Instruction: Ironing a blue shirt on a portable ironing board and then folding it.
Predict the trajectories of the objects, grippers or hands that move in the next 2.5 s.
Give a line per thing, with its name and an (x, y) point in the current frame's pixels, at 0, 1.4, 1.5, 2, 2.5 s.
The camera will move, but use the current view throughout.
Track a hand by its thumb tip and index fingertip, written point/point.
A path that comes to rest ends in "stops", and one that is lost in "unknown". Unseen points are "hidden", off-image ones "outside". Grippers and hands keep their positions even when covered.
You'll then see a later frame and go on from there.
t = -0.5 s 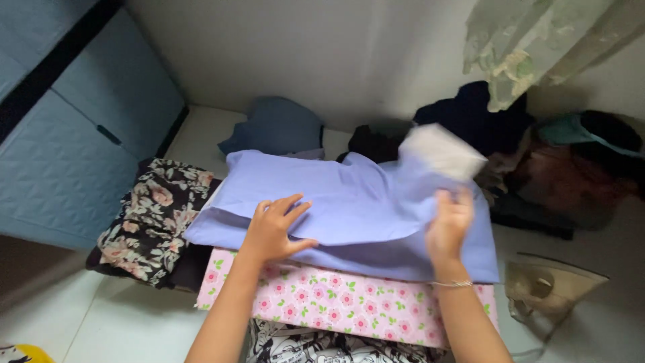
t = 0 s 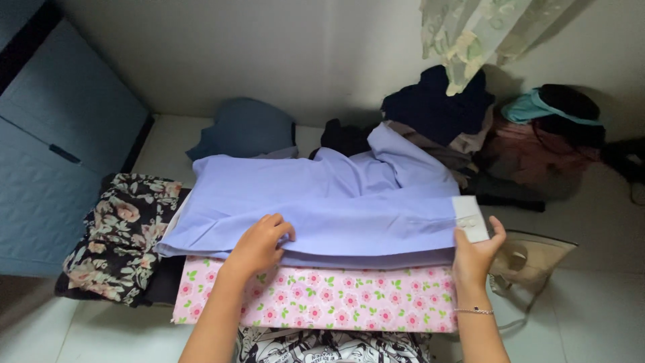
left hand: (279, 249)/(290, 238) (249, 229)/(245, 223) (248, 229)/(244, 224) (231, 228)/(221, 217) (214, 227)/(211, 224)
right hand: (459, 229)/(492, 219) (282, 217)/(274, 204) (282, 216)/(272, 209) (283, 199)/(275, 187) (267, 203)/(269, 199)

